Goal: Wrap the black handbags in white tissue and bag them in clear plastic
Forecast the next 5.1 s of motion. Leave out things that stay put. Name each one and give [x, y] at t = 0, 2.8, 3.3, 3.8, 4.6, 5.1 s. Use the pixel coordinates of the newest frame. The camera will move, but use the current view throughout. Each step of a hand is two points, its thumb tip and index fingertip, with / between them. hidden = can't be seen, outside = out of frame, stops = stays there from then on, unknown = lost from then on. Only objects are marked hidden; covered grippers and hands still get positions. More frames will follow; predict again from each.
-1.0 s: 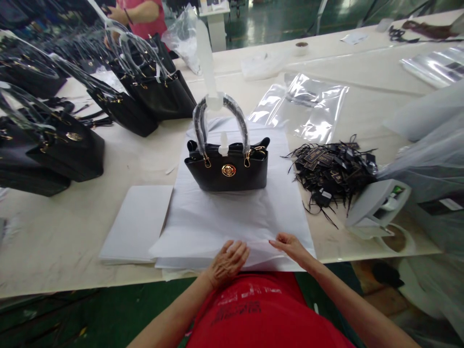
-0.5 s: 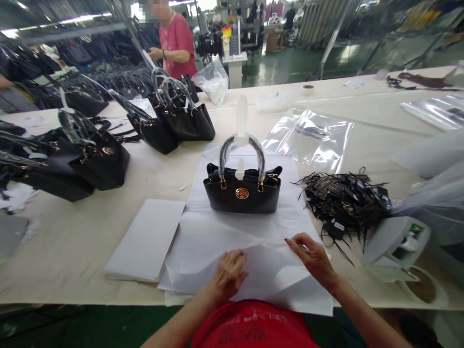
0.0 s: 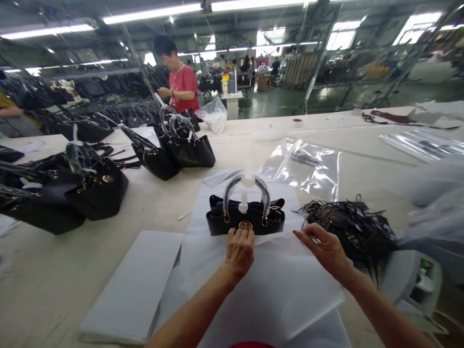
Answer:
black handbag with gold emblem: [245, 217] hidden hidden [248, 279] [250, 280] [250, 283]
large white tissue sheet: [254, 271] [248, 221] [242, 250] [246, 311] [233, 307] [235, 307]
right hand: [296, 234]/[304, 242] [263, 201]/[264, 203] [258, 250]/[256, 256] [260, 257]/[255, 259] [244, 301]/[242, 301] [256, 323]/[255, 311]

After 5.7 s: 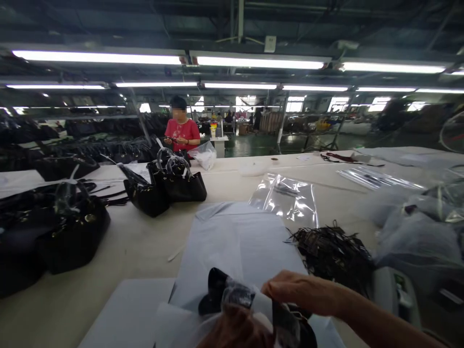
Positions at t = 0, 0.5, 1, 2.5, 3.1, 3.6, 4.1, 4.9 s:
black handbag with gold emblem: [247, 305] [243, 278] [240, 266] hidden [246, 259] [240, 262] stops
large white tissue sheet: [232, 309] [264, 282] [263, 260] hidden [263, 257] [253, 266] [249, 268] [248, 259]
right hand: [264, 299]/[273, 324] [249, 262]/[254, 253] [258, 292]/[249, 280] [406, 313]/[409, 320] outside outside [249, 264]/[250, 282] [248, 267]/[249, 286]

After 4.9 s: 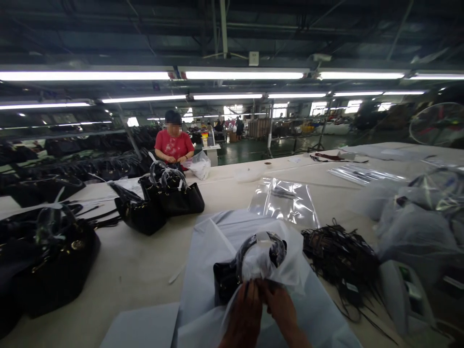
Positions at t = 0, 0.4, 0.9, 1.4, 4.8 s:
black handbag with gold emblem: [248, 274] [250, 278] [251, 283] [254, 295] [262, 300]
large white tissue sheet: [257, 271] [261, 278] [272, 287] [288, 300] [278, 306]
left hand: [256, 308]/[261, 290] [264, 316]/[269, 302] [279, 247]/[268, 244] [278, 250]/[266, 244] unknown
right hand: [259, 280]/[261, 301] [264, 293]/[263, 313] [272, 343]/outside unknown

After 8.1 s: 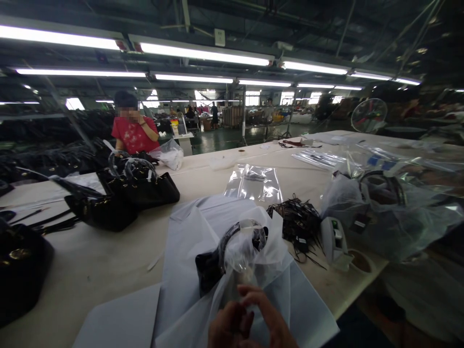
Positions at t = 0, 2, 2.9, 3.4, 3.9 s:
dark hang tag with cord: hidden [247, 292] [241, 298] [243, 302] [234, 307]
left hand: [244, 311]/[245, 318] [218, 264]/[223, 267] [211, 282]/[209, 282] [219, 289]/[222, 290] [220, 300]/[214, 308]
right hand: outside/[238, 306] [223, 262]/[224, 271] [227, 267]/[230, 273] [232, 286]/[229, 274] [240, 328]/[227, 315]

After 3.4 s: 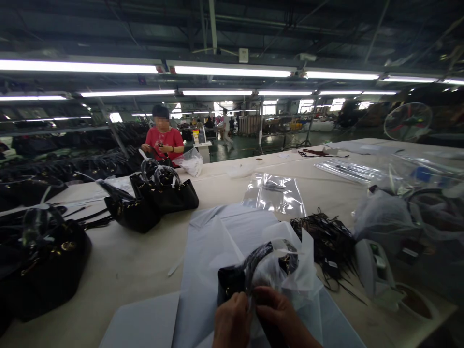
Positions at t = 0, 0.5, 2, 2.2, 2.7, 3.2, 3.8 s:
dark hang tag with cord: [270, 331] [261, 336] [251, 295] [251, 296] [240, 321] outside outside
left hand: [242, 310]/[245, 311] [244, 324]/[238, 332] [247, 316]/[249, 319] [246, 316]/[249, 319] [228, 345]/outside outside [235, 310]/[236, 324]
right hand: [257, 310]/[252, 294] outside/[254, 344] [246, 323]/[250, 301] [246, 323]/[252, 301] [263, 310]/[264, 308] [260, 312]/[265, 327] [266, 301]/[270, 318]

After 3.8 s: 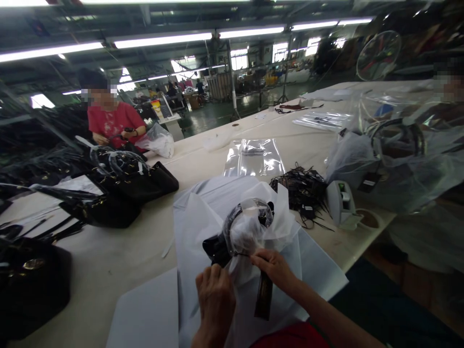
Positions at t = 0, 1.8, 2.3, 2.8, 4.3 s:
black handbag with gold emblem: [239, 240] hidden [239, 243] [243, 237] [243, 220]
large white tissue sheet: [250, 242] hidden [238, 240] [245, 228] [253, 215]
right hand: [250, 257]/[255, 269] [294, 279]/[297, 281] unknown

